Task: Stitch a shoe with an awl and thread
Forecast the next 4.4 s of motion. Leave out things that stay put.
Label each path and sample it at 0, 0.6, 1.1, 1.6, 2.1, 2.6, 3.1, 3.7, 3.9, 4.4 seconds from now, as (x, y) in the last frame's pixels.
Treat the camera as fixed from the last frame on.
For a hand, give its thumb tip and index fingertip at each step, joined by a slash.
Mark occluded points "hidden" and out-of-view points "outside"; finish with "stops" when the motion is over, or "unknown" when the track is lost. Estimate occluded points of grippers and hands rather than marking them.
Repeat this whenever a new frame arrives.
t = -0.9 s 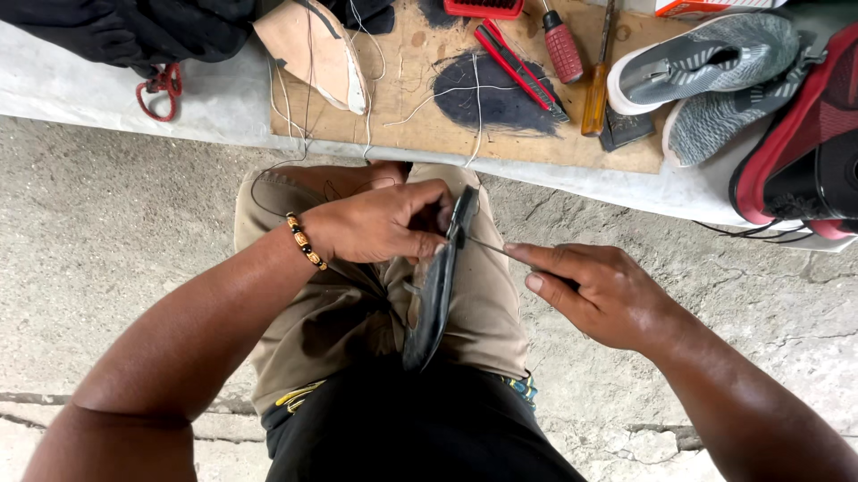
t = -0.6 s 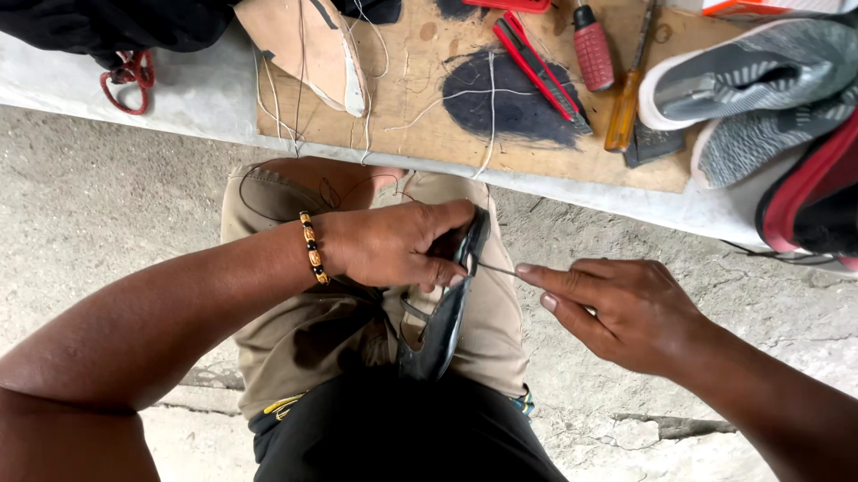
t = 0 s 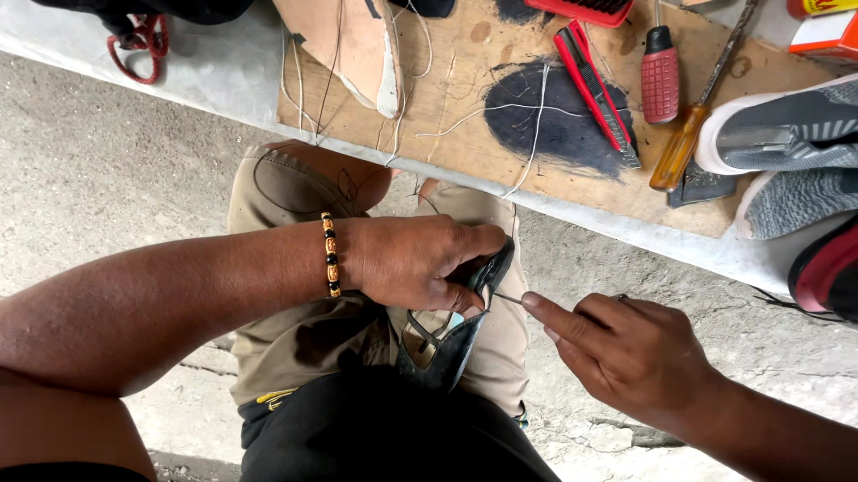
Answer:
black leather shoe: (459, 319) (458, 319) (458, 333) (462, 316) (469, 316) (435, 326) stops
stitching awl: (526, 304) (539, 313) (524, 295) (547, 285) (569, 275) (674, 180) hidden hidden hidden (746, 32)
left hand: (476, 314)/(473, 271) (475, 312)/(471, 272) (478, 296)/(462, 280) (499, 319)/(470, 266) (500, 316)/(475, 268) (446, 293)/(430, 275) (444, 306)/(422, 285) (447, 303)/(426, 284) (446, 304)/(425, 285) (447, 311)/(426, 288)
right hand: (556, 332)/(530, 303) (539, 332)/(508, 295) (545, 321)/(524, 291) (500, 283)/(521, 315) (530, 274)/(569, 306) (660, 194)/(682, 133) outside (697, 3)/outside (699, 2)/outside (725, 40)/(756, 90)

